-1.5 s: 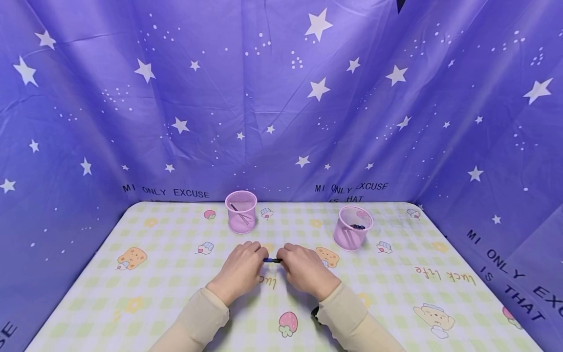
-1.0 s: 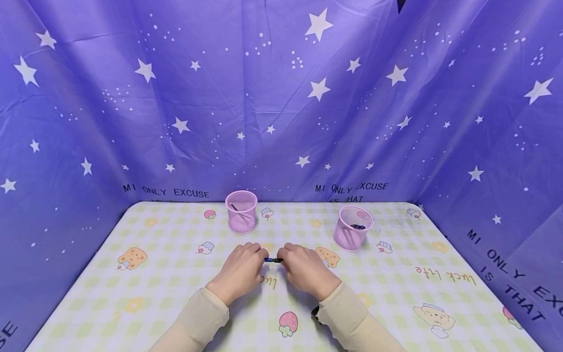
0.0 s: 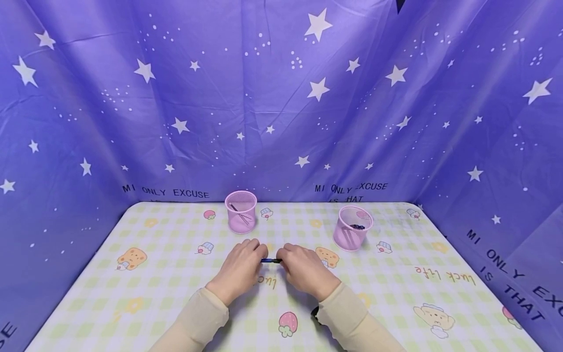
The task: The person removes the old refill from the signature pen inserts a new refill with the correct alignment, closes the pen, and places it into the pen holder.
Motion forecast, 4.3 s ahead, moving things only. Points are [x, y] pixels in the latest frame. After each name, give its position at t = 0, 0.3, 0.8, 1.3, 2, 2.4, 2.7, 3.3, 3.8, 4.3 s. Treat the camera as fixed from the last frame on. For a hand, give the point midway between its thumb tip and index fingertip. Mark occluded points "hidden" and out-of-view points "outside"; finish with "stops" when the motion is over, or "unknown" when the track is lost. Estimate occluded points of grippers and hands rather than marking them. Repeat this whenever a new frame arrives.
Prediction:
blue pen barrel: [267, 260] [267, 260] [266, 260] [265, 259] [263, 259] [262, 258] [261, 258] [258, 257] [255, 254] [253, 255]
left hand: [268, 261] [269, 262] [269, 261] [268, 261] [267, 261] [265, 261] [264, 260] [261, 261] [259, 258] [256, 258]

